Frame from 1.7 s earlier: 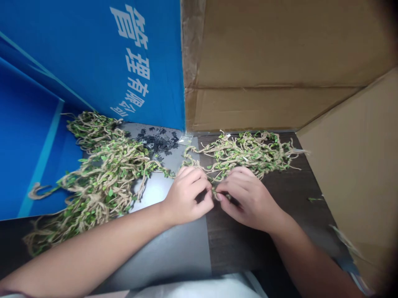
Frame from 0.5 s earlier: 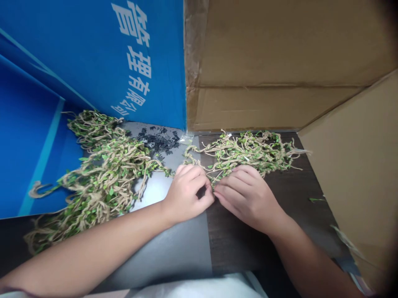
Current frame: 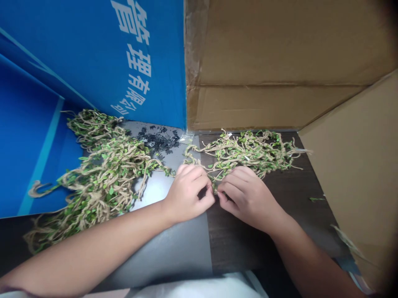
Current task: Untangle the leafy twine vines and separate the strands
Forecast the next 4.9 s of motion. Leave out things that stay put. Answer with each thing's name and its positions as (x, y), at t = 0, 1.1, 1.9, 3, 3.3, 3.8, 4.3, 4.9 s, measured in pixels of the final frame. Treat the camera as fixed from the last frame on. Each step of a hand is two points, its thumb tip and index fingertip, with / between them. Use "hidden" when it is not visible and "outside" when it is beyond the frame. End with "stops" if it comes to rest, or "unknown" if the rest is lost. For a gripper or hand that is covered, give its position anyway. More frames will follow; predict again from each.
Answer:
left hand: (209, 187)/(208, 191) (207, 183)/(207, 188) (211, 190)/(210, 193) (204, 181)/(206, 183) (204, 182)/(205, 185) (205, 183)/(205, 185) (221, 195)/(206, 189) (213, 187)/(210, 189)
right hand: (220, 190)/(222, 197) (218, 197)/(225, 196) (227, 200)/(225, 204) (220, 194)/(224, 195) (219, 198)/(225, 199) (222, 188)/(220, 186) (224, 191)/(225, 193) (223, 193)/(223, 195)

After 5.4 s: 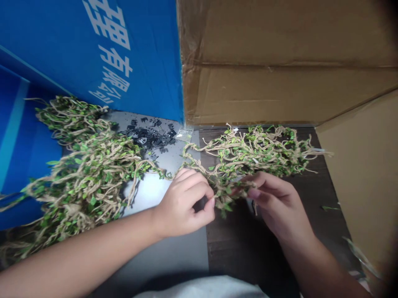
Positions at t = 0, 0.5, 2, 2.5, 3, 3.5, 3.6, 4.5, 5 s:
knotted leafy twine strand: (226, 195) (243, 192) (228, 205) (228, 198) (218, 193) (220, 203) (220, 206) (221, 214) (220, 217)
left hand: (212, 198)/(210, 202) (204, 201)/(203, 204) (220, 206)/(223, 202) (212, 196)/(219, 194) (199, 186)/(201, 189) (222, 214)/(216, 202) (220, 208)/(215, 200) (214, 202)/(215, 203) (213, 203)/(215, 205)
right hand: (247, 189)/(251, 199) (301, 170)/(292, 178) (238, 206)/(237, 208) (250, 195)/(241, 195) (241, 198)/(233, 188) (230, 204)/(224, 199) (228, 205)/(220, 199) (226, 202)/(221, 202) (226, 204)/(224, 208)

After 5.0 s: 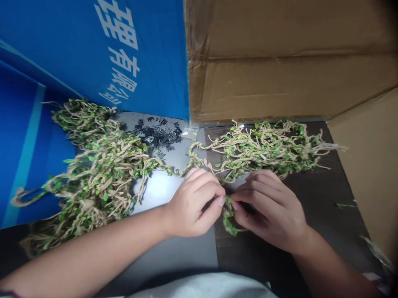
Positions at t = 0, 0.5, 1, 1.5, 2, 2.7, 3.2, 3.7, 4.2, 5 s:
left hand: (221, 199)/(223, 200) (223, 204)/(220, 203) (219, 200)/(219, 202) (217, 197)/(215, 203) (219, 202)/(213, 208) (220, 200)/(219, 207) (217, 193)/(214, 198) (224, 194)/(218, 203) (226, 195)/(220, 202) (224, 190)/(218, 200)
right hand: (234, 199)/(233, 203) (232, 202)/(229, 205) (230, 200)/(228, 204) (228, 200)/(229, 206) (228, 206)/(227, 211) (232, 205)/(229, 207) (231, 202)/(229, 206) (232, 203)/(230, 208) (233, 201)/(231, 204) (234, 205)/(230, 210)

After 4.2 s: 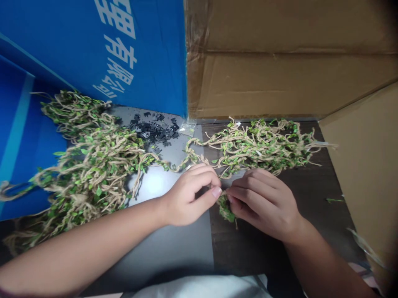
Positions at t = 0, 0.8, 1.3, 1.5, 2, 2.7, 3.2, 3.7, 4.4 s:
knotted leafy twine strand: (225, 206) (221, 207) (218, 204) (220, 204) (220, 205) (222, 194) (226, 187) (227, 187) (232, 186)
left hand: (222, 189)/(216, 196) (221, 184)/(214, 194) (218, 185)/(213, 193) (218, 187)/(213, 193) (225, 194)/(211, 189) (217, 189)/(216, 190) (214, 189)/(214, 189) (210, 193)/(209, 196) (210, 190)/(209, 194)
right hand: (229, 195)/(227, 198) (230, 199)/(226, 203) (224, 200)/(223, 204) (225, 194)/(222, 199) (223, 198)/(223, 198) (227, 192)/(230, 195) (235, 185)/(241, 194) (240, 184)/(246, 191) (255, 176)/(252, 175)

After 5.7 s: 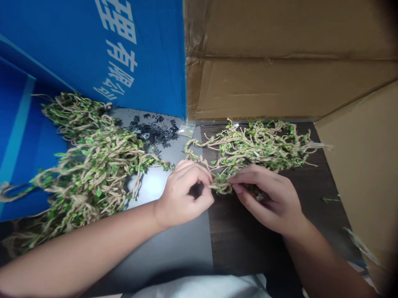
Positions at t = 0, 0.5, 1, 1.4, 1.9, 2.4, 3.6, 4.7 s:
knotted leafy twine strand: (222, 185) (220, 186) (220, 181) (217, 195) (228, 202) (227, 203) (220, 205) (218, 204)
left hand: (207, 186)/(207, 189) (205, 187)/(215, 196) (216, 187)/(206, 191) (222, 199)/(219, 192) (218, 194)/(218, 193) (220, 195)/(221, 194) (217, 196)/(214, 200) (214, 193)/(211, 198)
right hand: (237, 186)/(229, 185) (236, 175)/(232, 174) (237, 189)/(230, 181) (231, 193)/(221, 178) (229, 191)/(223, 193) (230, 194)/(225, 195) (227, 199)/(225, 205) (222, 196)/(225, 201)

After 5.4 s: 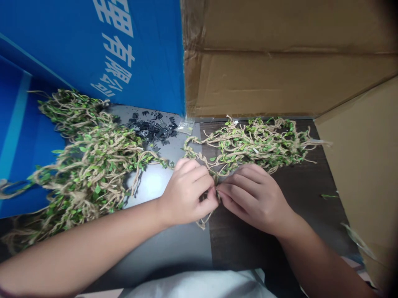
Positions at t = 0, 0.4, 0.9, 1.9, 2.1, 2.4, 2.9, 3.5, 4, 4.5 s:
left hand: (213, 187)/(208, 193) (213, 188)/(208, 193) (210, 184)/(207, 191) (211, 183)/(207, 189) (210, 183)/(206, 189) (209, 182)/(207, 189) (209, 182)/(206, 188) (206, 179)/(205, 186) (206, 182)/(205, 188) (212, 181)/(212, 188)
right hand: (221, 190)/(222, 193) (220, 189)/(224, 197) (226, 187)/(225, 189) (228, 187)/(226, 191) (224, 191)/(222, 187) (222, 187)/(219, 187) (229, 187)/(230, 190) (224, 189)/(222, 191) (224, 194)/(215, 193) (221, 191)/(217, 190)

